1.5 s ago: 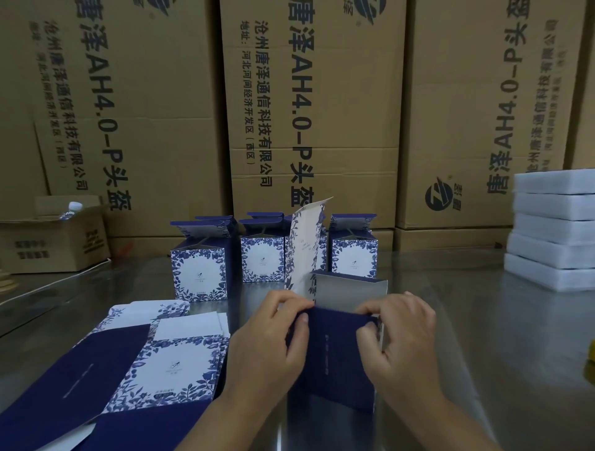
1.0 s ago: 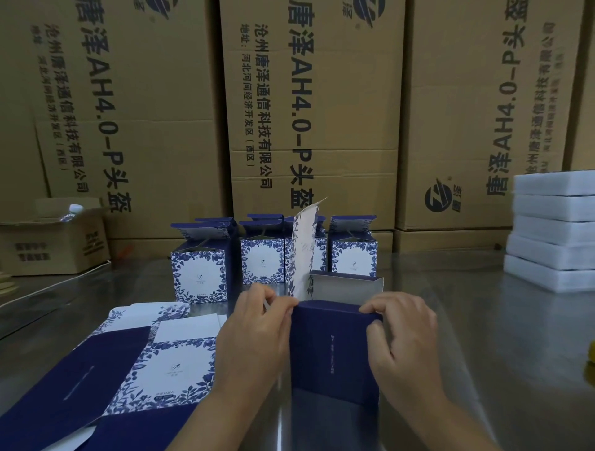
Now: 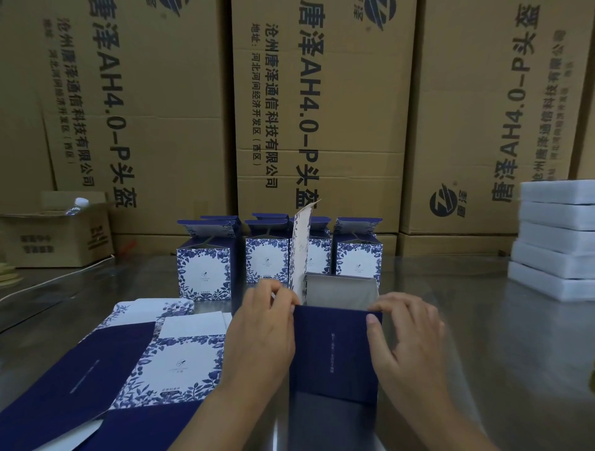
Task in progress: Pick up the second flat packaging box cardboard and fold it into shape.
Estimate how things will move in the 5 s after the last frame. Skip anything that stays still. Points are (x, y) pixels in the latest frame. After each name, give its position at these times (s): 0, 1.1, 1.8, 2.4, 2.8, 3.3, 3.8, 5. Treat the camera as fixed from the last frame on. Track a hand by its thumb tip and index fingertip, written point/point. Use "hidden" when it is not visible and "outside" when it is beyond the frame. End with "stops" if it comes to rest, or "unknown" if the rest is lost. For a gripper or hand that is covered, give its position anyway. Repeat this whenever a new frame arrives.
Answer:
blue and white floral packaging box: (337, 335) (336, 320) (339, 320) (359, 313) (360, 312) (357, 313) (356, 313) (353, 316)
left hand: (284, 309)/(290, 310) (298, 312)/(302, 312) (310, 312)/(310, 317) (330, 322)/(329, 327) (329, 323)/(330, 329) (325, 321)/(324, 326) (326, 322)/(327, 326) (315, 323)/(316, 323)
right hand: (373, 316)/(367, 311) (374, 314)/(366, 314) (373, 314)/(365, 311) (345, 324)/(341, 324) (344, 326)/(339, 325) (347, 322)/(341, 323) (346, 323)/(341, 325) (352, 322)/(346, 321)

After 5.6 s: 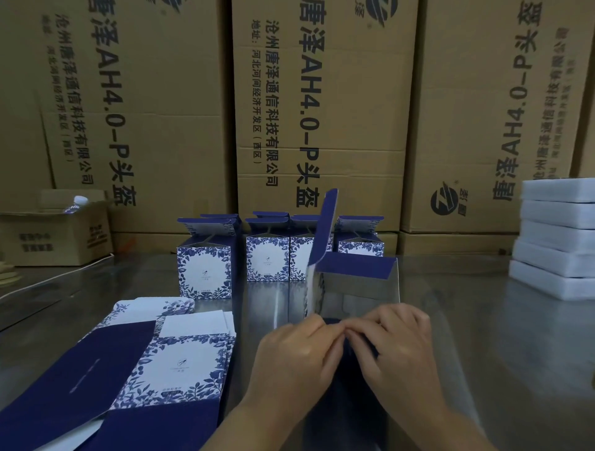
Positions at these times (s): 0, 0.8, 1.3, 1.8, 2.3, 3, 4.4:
blue and white floral packaging box: (351, 314) (341, 315) (338, 315) (333, 314) (331, 311) (338, 313) (349, 353)
left hand: (341, 333)/(346, 330) (321, 324)/(323, 324) (319, 321)/(322, 324) (325, 327)/(326, 332) (316, 326)/(330, 310) (320, 317)/(328, 306) (277, 278)/(317, 308)
right hand: (350, 322)/(343, 323) (350, 322)/(346, 321) (355, 321)/(351, 322) (347, 327)/(343, 325) (351, 321)/(347, 322) (407, 294)/(394, 279) (385, 305)/(392, 324)

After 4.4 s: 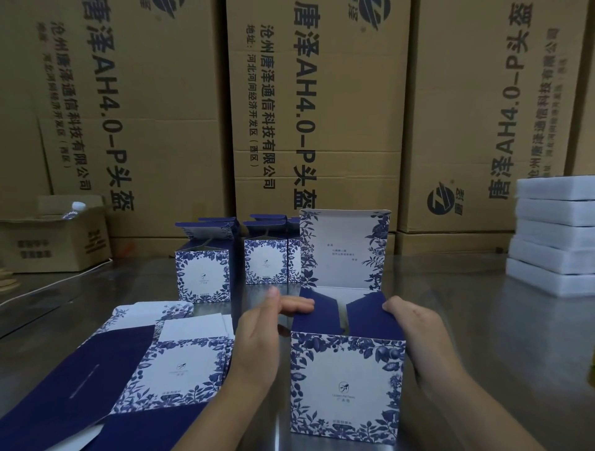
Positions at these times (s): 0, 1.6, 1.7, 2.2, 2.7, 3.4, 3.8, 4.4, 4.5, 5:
blue and white floral packaging box: (346, 353) (347, 368) (348, 368) (347, 364) (346, 364) (346, 364) (345, 360) (339, 351) stops
left hand: (274, 281)/(313, 310) (297, 314)/(305, 289) (299, 313)/(306, 288) (287, 305)/(305, 288) (280, 302)/(306, 292) (301, 311)/(302, 293) (291, 307)/(300, 309) (296, 305)/(304, 297) (291, 304)/(308, 305) (321, 322)/(311, 308)
right hand: (381, 306)/(388, 324) (381, 299)/(363, 289) (384, 297)/(368, 286) (384, 304)/(370, 298) (389, 296)/(370, 295) (382, 302)/(370, 292) (380, 303)/(372, 301) (377, 307)/(365, 302) (377, 306)/(366, 303) (358, 315)/(366, 308)

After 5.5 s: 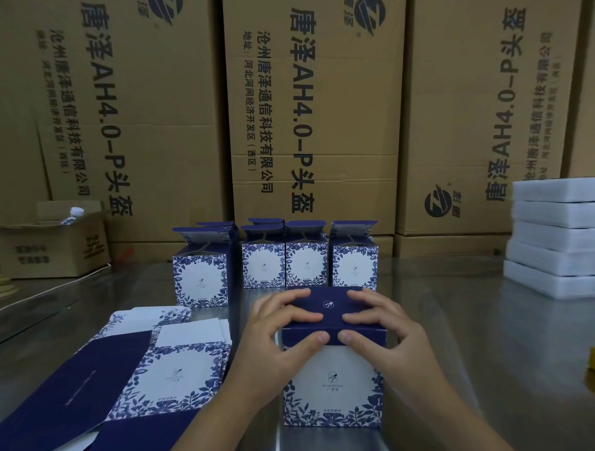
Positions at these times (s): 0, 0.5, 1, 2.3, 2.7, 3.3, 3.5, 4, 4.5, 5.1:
blue and white floral packaging box: (332, 354) (332, 355) (333, 354) (328, 345) (328, 345) (328, 346) (328, 346) (329, 345) (329, 345) (325, 337)
left hand: (329, 335)/(326, 317) (333, 336)/(335, 321) (334, 333)/(334, 316) (316, 327)/(318, 310) (320, 325)/(326, 310) (329, 318)/(328, 313) (329, 319)/(333, 313) (330, 317)/(331, 316) (319, 318)/(320, 314) (298, 315)/(305, 304)
right hand: (341, 340)/(340, 321) (335, 339)/(336, 325) (336, 336)/(336, 327) (352, 328)/(345, 310) (341, 326)/(336, 321) (336, 327)/(333, 307) (333, 327)/(330, 310) (330, 325)/(329, 314) (346, 326)/(345, 313) (359, 318)/(356, 308)

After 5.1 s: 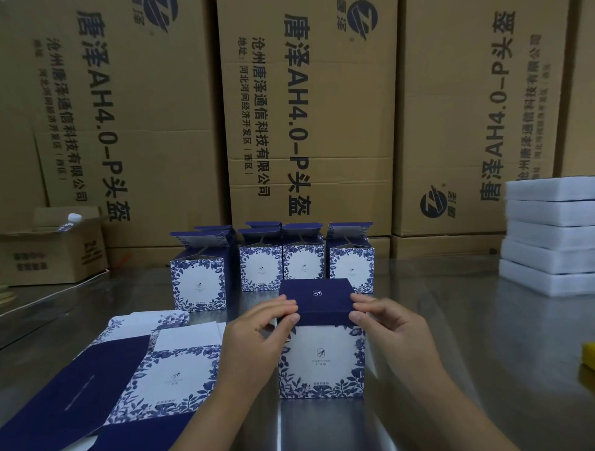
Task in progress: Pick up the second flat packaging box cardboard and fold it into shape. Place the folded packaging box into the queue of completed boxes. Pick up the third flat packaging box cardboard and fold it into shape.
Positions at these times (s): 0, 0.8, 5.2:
blue and white floral packaging box: (321, 338) (270, 286) (246, 275)
blue and white floral flat box cardboard: (128, 382) (128, 382) (312, 318)
left hand: (295, 317)/(301, 306) (247, 274)/(255, 276) (273, 320)/(289, 312)
right hand: (354, 319)/(351, 309) (295, 278)/(296, 273) (367, 346)/(346, 338)

